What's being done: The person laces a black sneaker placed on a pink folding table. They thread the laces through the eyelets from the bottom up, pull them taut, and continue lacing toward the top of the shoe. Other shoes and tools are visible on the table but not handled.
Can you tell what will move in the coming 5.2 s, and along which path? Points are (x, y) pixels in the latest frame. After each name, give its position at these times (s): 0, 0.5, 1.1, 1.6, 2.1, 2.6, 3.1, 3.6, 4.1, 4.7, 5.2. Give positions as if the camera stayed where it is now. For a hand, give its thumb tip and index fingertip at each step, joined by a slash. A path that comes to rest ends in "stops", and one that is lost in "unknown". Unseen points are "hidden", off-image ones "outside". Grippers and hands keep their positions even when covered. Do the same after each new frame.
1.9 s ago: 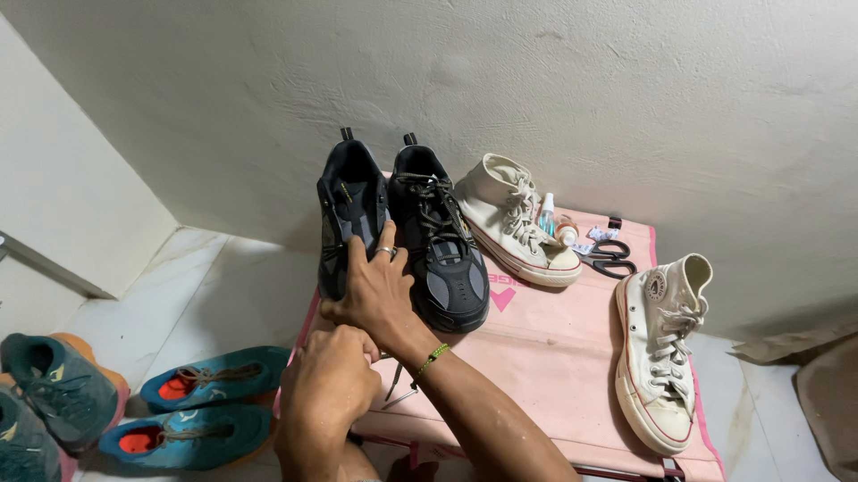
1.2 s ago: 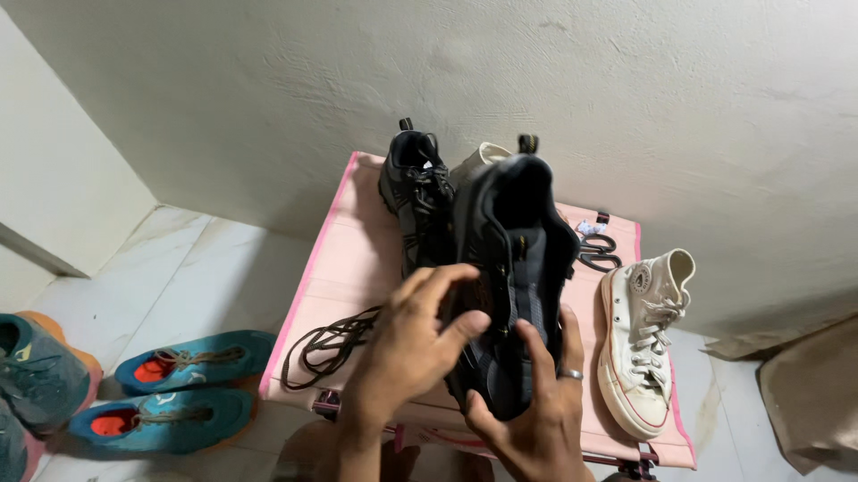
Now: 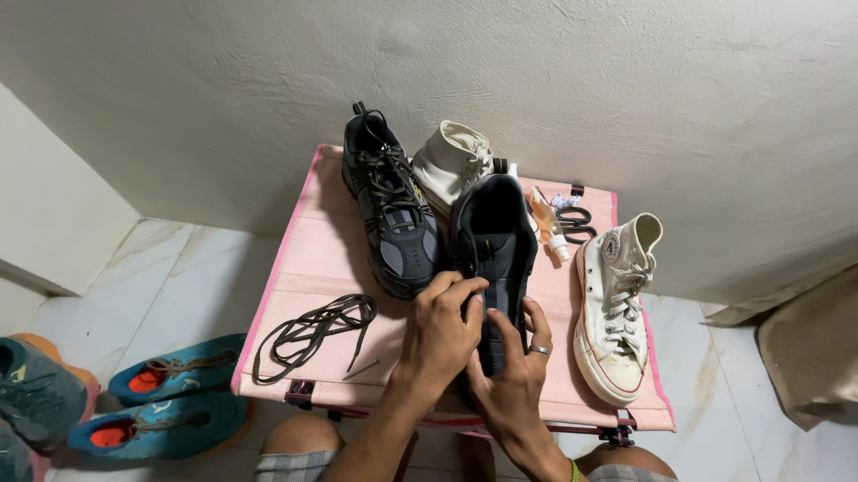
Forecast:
dark shoelace: (316, 335) (296, 339) (409, 375) (421, 365) (441, 310) (453, 282) (436, 301) (451, 289) (456, 299) (463, 281) (467, 259)
left hand: (478, 295)/(485, 278) (392, 310)/(385, 285) (462, 303)/(464, 300) (472, 301)/(463, 294) (407, 247)/(404, 247) (445, 265)/(460, 258) (421, 252)/(424, 248) (459, 281)/(454, 258) (466, 280)/(464, 283) (462, 283)/(443, 274) (467, 288)/(454, 289)
right hand: (474, 341)/(494, 312) (470, 342)/(485, 317) (454, 327)/(467, 297) (484, 312)/(485, 307) (528, 279)/(527, 272) (474, 302)/(483, 285) (466, 296)/(470, 278) (498, 284)/(500, 269) (496, 279)/(505, 268) (521, 274)/(525, 264) (481, 306)/(516, 243)

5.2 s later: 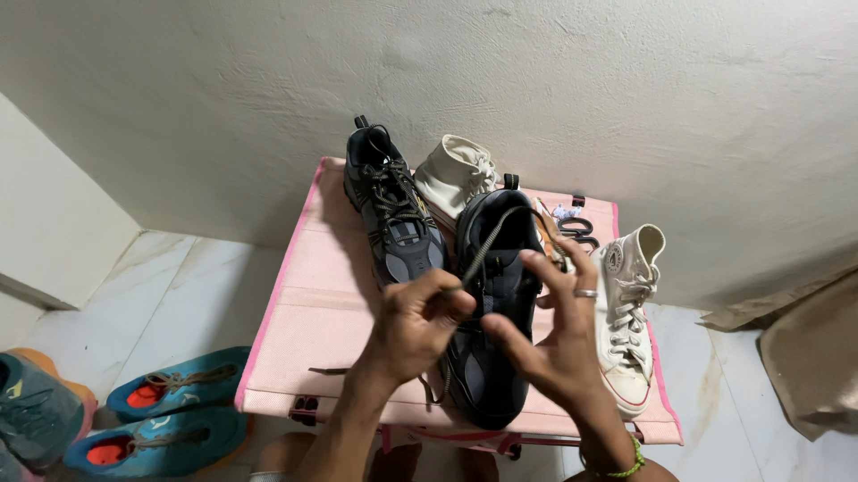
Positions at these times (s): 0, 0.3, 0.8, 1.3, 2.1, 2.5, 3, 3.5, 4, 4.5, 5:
dark shoelace: (472, 274) (437, 385) (467, 307) (464, 297) (459, 300) (431, 290) (361, 325) (364, 318) (363, 326) (364, 331) (359, 332)
left hand: (475, 304)/(462, 305) (488, 318)/(497, 318) (447, 287)/(451, 299) (428, 275)/(429, 288) (451, 290)/(460, 289) (415, 266)/(409, 262) (488, 320)/(485, 306) (468, 330)/(472, 322) (458, 348)/(463, 348) (456, 347)/(457, 344) (451, 342)/(460, 339)
right hand: (489, 322)/(523, 259) (470, 339)/(475, 294) (550, 279)/(552, 275) (603, 263)/(600, 261) (468, 351)/(473, 332) (511, 304)/(511, 293) (486, 325)/(478, 317) (486, 326)/(486, 318) (486, 346)/(488, 352) (482, 334)/(493, 351) (478, 332)/(488, 350)

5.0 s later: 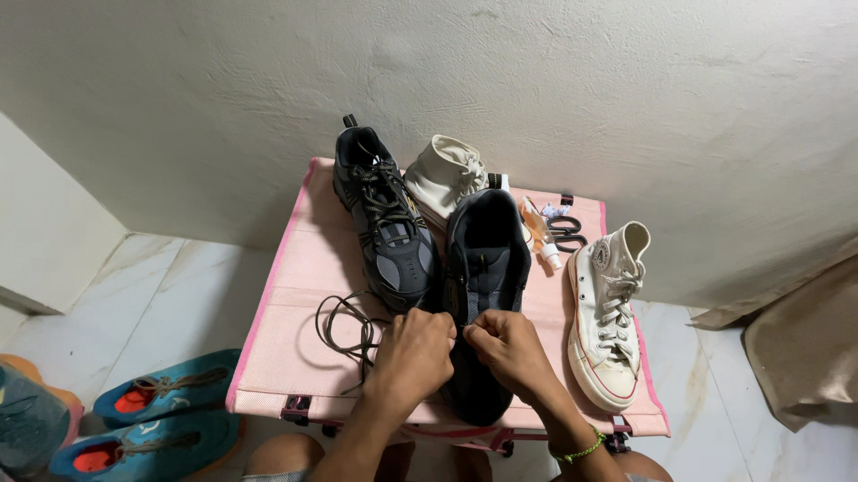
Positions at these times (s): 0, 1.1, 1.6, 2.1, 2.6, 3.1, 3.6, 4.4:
left hand: (443, 341)/(452, 338) (451, 351)/(456, 356) (463, 349)/(458, 353) (462, 348)/(460, 354) (466, 355)/(454, 354) (466, 348)/(461, 345) (465, 340)/(453, 350) (463, 344)/(452, 349)
right hand: (470, 331)/(480, 348) (466, 333)/(470, 343) (491, 345)/(473, 333) (487, 348)/(473, 351) (485, 341)/(471, 332) (482, 346)/(461, 330) (479, 347)/(461, 327) (482, 343)/(462, 336)

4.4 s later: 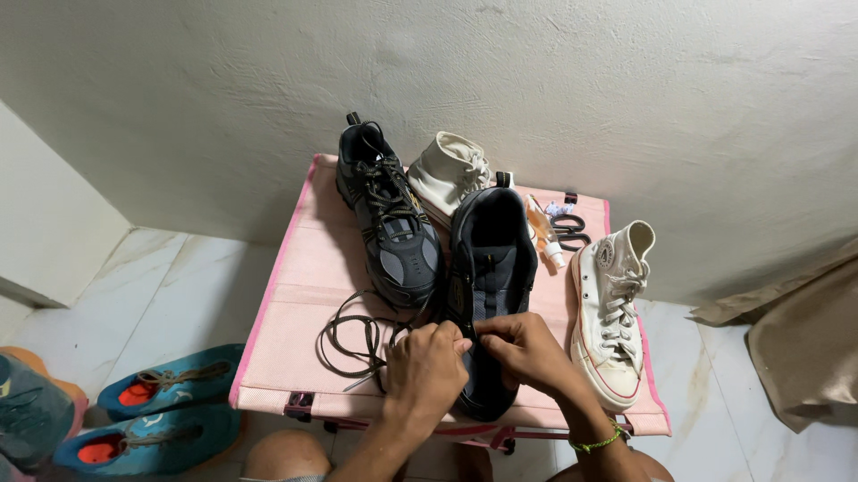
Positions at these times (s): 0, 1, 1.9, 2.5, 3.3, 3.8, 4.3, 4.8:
dark shoelace: (357, 337) (357, 337) (358, 337) (357, 337) (360, 335) (362, 333) (372, 340) (374, 340)
left hand: (465, 342)/(454, 347) (469, 345)/(465, 349) (469, 346)/(488, 315) (464, 341)/(470, 327) (464, 345)/(469, 329) (452, 331)/(477, 322) (494, 333)/(497, 330) (488, 333)/(498, 341)
right hand: (485, 341)/(465, 334) (481, 345)/(473, 328) (496, 341)/(498, 350) (493, 338)/(484, 336) (517, 320)/(506, 321) (522, 320)/(525, 339) (512, 320)/(529, 325) (526, 322)/(528, 330)

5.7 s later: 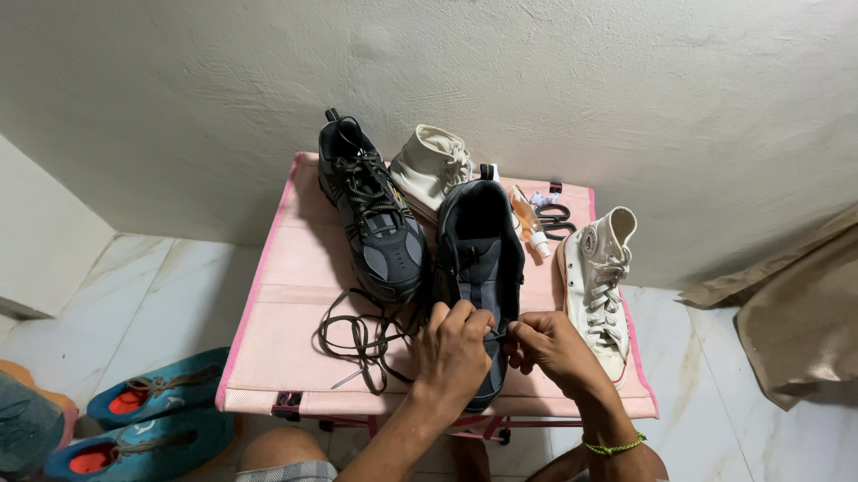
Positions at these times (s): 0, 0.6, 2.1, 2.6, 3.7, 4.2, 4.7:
left hand: (470, 330)/(487, 327) (491, 326)/(495, 337) (473, 330)/(489, 321) (471, 336)/(480, 326) (491, 351)/(483, 324) (489, 343)/(481, 327) (487, 343)/(480, 322)
right hand: (509, 324)/(512, 353) (510, 332)/(508, 335) (524, 335)/(513, 328) (523, 336)/(523, 346) (504, 333)/(514, 342) (503, 334)/(520, 349) (517, 338)/(515, 350)

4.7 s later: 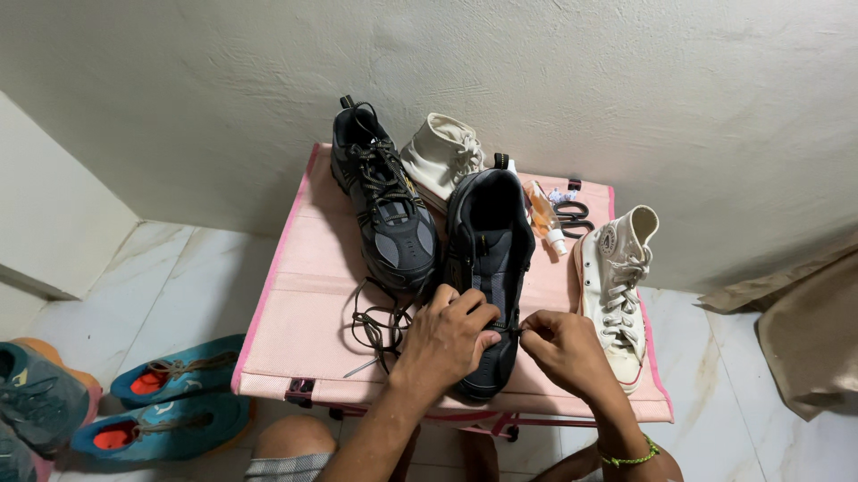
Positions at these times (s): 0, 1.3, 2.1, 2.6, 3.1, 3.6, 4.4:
left hand: (498, 339)/(491, 318) (496, 351)/(487, 313) (496, 350)/(487, 313) (481, 345)/(480, 318) (465, 318)/(447, 319) (486, 339)/(457, 326) (478, 321)/(455, 324)
right hand: (529, 335)/(526, 346) (515, 323)/(519, 324) (552, 315)/(535, 322) (518, 321)/(522, 324) (514, 326)/(517, 325) (523, 322)/(519, 330) (532, 316)/(526, 318)

